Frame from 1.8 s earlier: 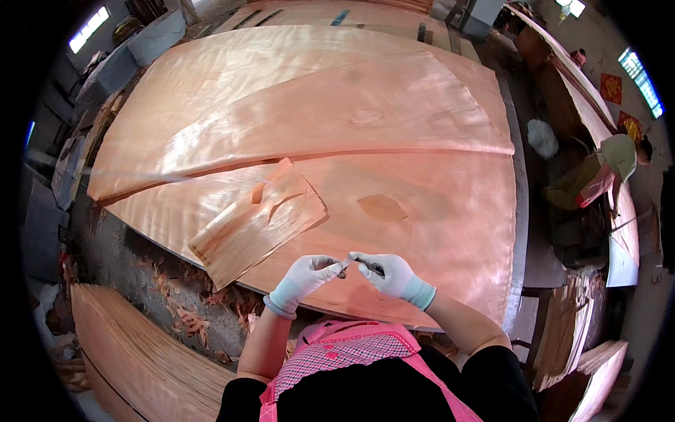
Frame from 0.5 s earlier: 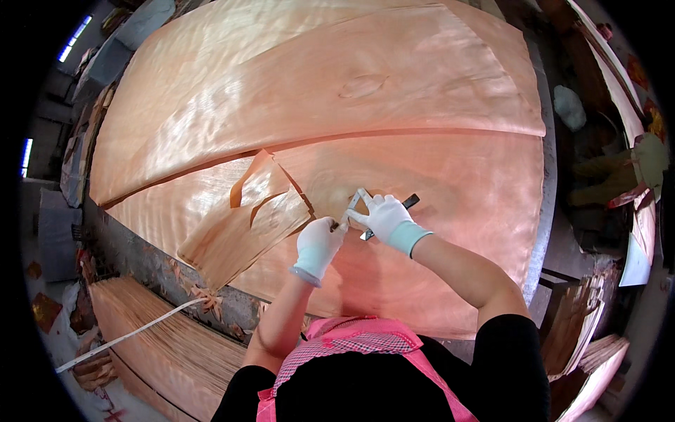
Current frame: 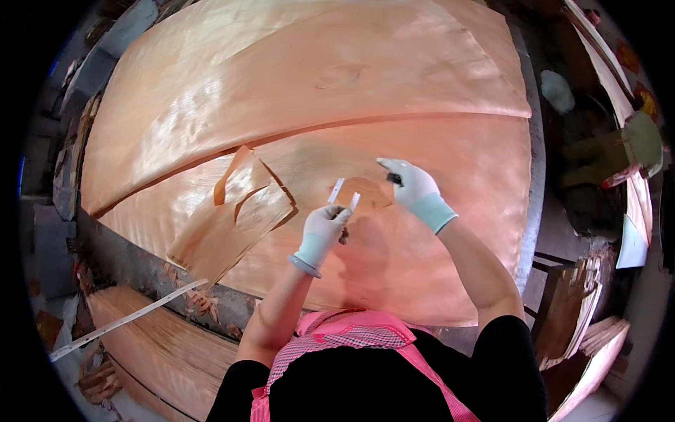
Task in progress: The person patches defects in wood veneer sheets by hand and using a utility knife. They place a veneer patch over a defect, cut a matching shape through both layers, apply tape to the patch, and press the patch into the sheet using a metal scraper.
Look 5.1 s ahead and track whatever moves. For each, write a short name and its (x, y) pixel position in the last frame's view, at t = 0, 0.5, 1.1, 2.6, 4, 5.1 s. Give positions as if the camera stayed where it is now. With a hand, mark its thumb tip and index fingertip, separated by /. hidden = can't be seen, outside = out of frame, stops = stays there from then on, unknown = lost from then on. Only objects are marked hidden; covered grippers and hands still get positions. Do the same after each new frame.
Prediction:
black utility knife: (395, 179) (422, 230) (406, 210) (419, 312) (417, 309) (415, 81)
small veneer piece with leaf-shaped cutouts: (232, 217) (232, 217) (232, 217) (235, 209) (135, 192) (88, 170)
large veneer sheet: (337, 211) (337, 211) (337, 211) (337, 211) (331, 212) (349, 148)
short white tape strip: (353, 202) (385, 209) (371, 184) hidden hidden hidden
left hand: (350, 209)/(350, 216) (386, 215)/(381, 225) (367, 188)/(364, 199) (188, 236)/(176, 220) (142, 256)/(139, 248) (132, 268)/(115, 262)
right hand: (391, 183)/(377, 165) (412, 228)/(390, 207) (395, 212)/(378, 186) (406, 314)/(401, 288) (398, 310)/(400, 289) (418, 89)/(413, 84)

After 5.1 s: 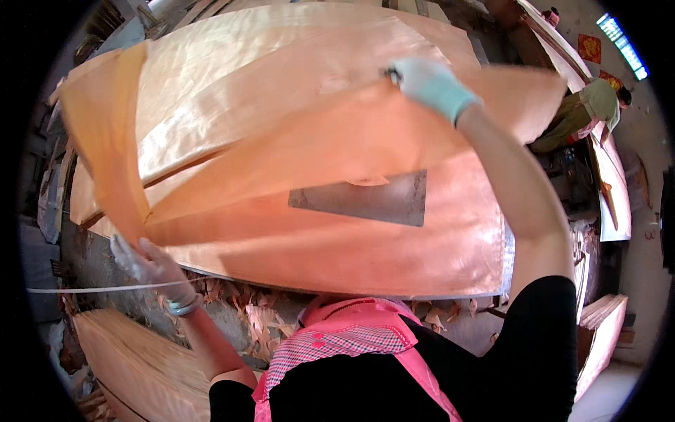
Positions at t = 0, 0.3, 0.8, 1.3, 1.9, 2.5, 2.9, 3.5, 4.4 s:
black utility knife: (394, 74) (397, 92) (401, 115) (436, 205) (444, 210) (466, 264) (485, 273) (489, 278) hidden
small veneer piece with leaf-shaped cutouts: (108, 137) (188, 102) (271, 102) (264, 115) stops
rectangular metal plate: (361, 197) (361, 197) (361, 197) (361, 197) (369, 179) (415, 203) (428, 208) (414, 214) hidden
large veneer sheet: (343, 137) (320, 49) (310, 65) stops
large veneer sheet: (327, 248) (327, 248) (327, 248) (327, 248) (327, 248) (327, 248) (325, 195) (316, 174) (355, 164)
leaf-shaped veneer scrap with knot: (368, 181) (368, 181) (368, 181) (351, 155) hidden hidden hidden hidden hidden
left hand: (139, 236)/(121, 230) (227, 179)/(209, 163) (320, 150)/(302, 125) (332, 169)/(336, 161) (248, 308)/(240, 314) (350, 275)/(352, 259) (349, 274)/(350, 262) (339, 214)/(340, 213) (343, 223)/(342, 212)
right hand: (397, 78)/(393, 76) outside (397, 115)/(392, 104) (432, 203)/(435, 192) (430, 183)/(429, 194) (476, 237)/(466, 235) (479, 259)/(472, 253) (480, 270)/(472, 262) (427, 186)/(422, 185)

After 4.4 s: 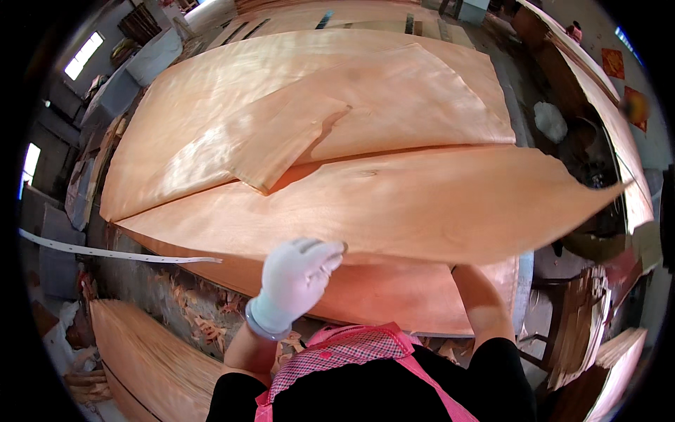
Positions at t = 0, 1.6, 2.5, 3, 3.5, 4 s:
black utility knife: hidden (424, 221) (413, 223) (385, 221) (372, 230) (367, 197)
small veneer piece with leaf-shaped cutouts: (285, 139) (324, 181) (332, 199) (332, 200) (326, 203) (326, 203)
large veneer sheet: (353, 206) (349, 246) stops
left hand: (338, 258)/(339, 249) (323, 234)/(319, 210) (358, 227)/(348, 202) (344, 206)/(335, 188) (344, 207)/(333, 192) (355, 206)/(323, 188)
right hand: (442, 221)/(438, 220) (418, 194)/(416, 198) (396, 212)/(402, 217) (378, 218)/(377, 207) (382, 241)/(367, 220) (384, 194)/(358, 200)

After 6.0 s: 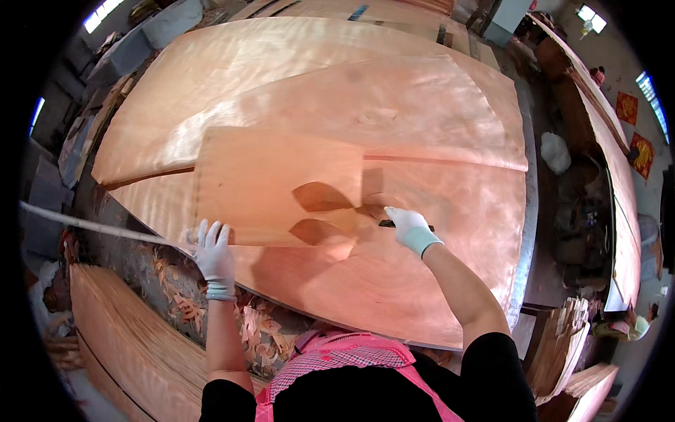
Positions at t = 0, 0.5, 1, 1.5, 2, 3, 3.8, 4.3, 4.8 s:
black utility knife: (405, 226) (387, 205) (207, 231) (321, 297) (386, 256) (400, 218) (419, 197) (433, 243) (427, 242)
small veneer piece with leaf-shaped cutouts: (278, 190) (264, 209) (254, 211) stops
long white perforated tape: (105, 229) (105, 229) (102, 173) (164, 173) (128, 260) stops
short white tape strip: hidden hidden hidden hidden (362, 256) (364, 206) (379, 216) (403, 225) (391, 204)
left hand: (224, 237)/(225, 227) (210, 262)/(198, 241) (221, 289)/(214, 278) (293, 271)/(286, 268) (353, 267)/(353, 268) (362, 210)/(361, 216) (380, 219)/(379, 226) (402, 230)/(397, 241) (386, 207)/(384, 213)
right hand: (400, 223)/(388, 209) (390, 205)/(377, 189) (185, 248)/(191, 240) (305, 301)/(304, 299) (379, 261)/(372, 245) (390, 218)/(376, 201) (419, 200)/(408, 185) (425, 241)/(406, 221) (418, 243)/(400, 222)

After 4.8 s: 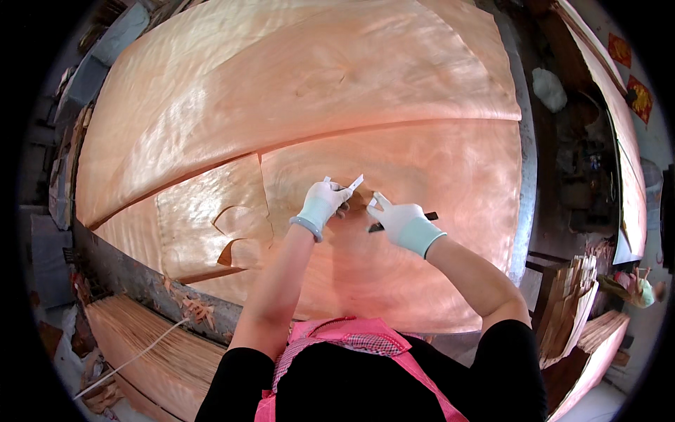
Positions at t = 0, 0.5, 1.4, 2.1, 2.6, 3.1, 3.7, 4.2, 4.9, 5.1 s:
black utility knife: (403, 223) (391, 212) (363, 234) (405, 321) (416, 310) outside (380, 122) (427, 205) (443, 242) (441, 243)
small veneer piece with leaf-shaped cutouts: (214, 217) (214, 217) (214, 217) (226, 222) (98, 196) (114, 132) (245, 126) stops
large veneer sheet: (327, 214) (327, 214) (327, 214) (327, 214) (323, 206) (317, 62) (343, 83) stops
left hand: (350, 188)/(348, 195) (342, 191)/(332, 197) (223, 268)/(187, 245) (169, 248)/(162, 236) (107, 279)/(108, 271) (146, 236)/(127, 221) (269, 158)/(245, 132) (360, 171)/(360, 159) (214, 330)/(206, 333) (271, 301)/(265, 290)
right hand: (393, 224)/(369, 203) (379, 212)/(356, 191) (346, 244)/(334, 213) (396, 323)/(394, 301) (405, 305)/(403, 297) outside (382, 126)/(375, 112) (423, 206)/(420, 194) (429, 213)/(431, 222) (437, 215)/(432, 218)

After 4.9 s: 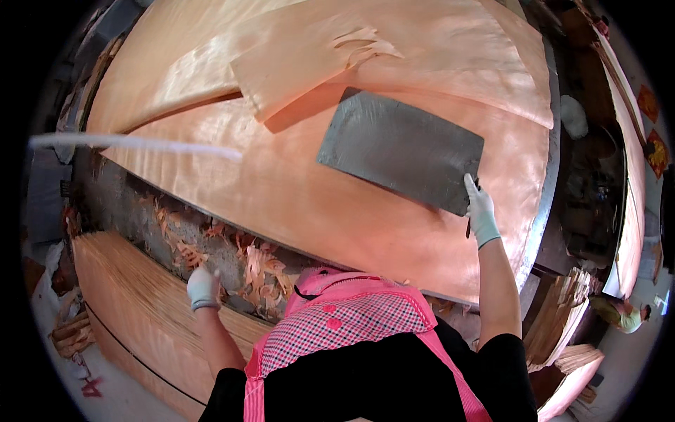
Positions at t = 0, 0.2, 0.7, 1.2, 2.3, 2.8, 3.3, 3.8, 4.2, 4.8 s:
black utility knife: (472, 209) (473, 208) (482, 274) (501, 310) (454, 210) (433, 310) (471, 210) (452, 180) (422, 167) (419, 156)
small veneer piece with leaf-shaped cutouts: (301, 65) (301, 65) (301, 65) (301, 65) (301, 65) (301, 58) (367, 116) (344, 169) (337, 168) (321, 164)
rectangular metal plate: (402, 148) (407, 152) (449, 200) (462, 220) hidden hidden hidden hidden hidden hidden
large veneer sheet: (343, 185) (343, 185) (343, 185) (359, 144) (378, 143) (376, 160) stops
left hand: (217, 270)/(207, 273) (299, 235)/(293, 224) (365, 257)/(371, 242) (371, 199)/(368, 199) (366, 234)/(364, 222) (309, 84)/(297, 61) (322, 145)/(328, 138) (303, 201)/(304, 186) (355, 182)/(345, 153) (356, 172)/(345, 147)
right hand: (464, 178)/(463, 189) (474, 180)/(467, 183) (501, 252)/(493, 243) (500, 296)/(499, 287) (470, 179)/(461, 177) (426, 304)/(426, 309) (462, 195)/(453, 192) (434, 158)/(445, 155) (415, 176)/(420, 168) (408, 188)/(409, 184)

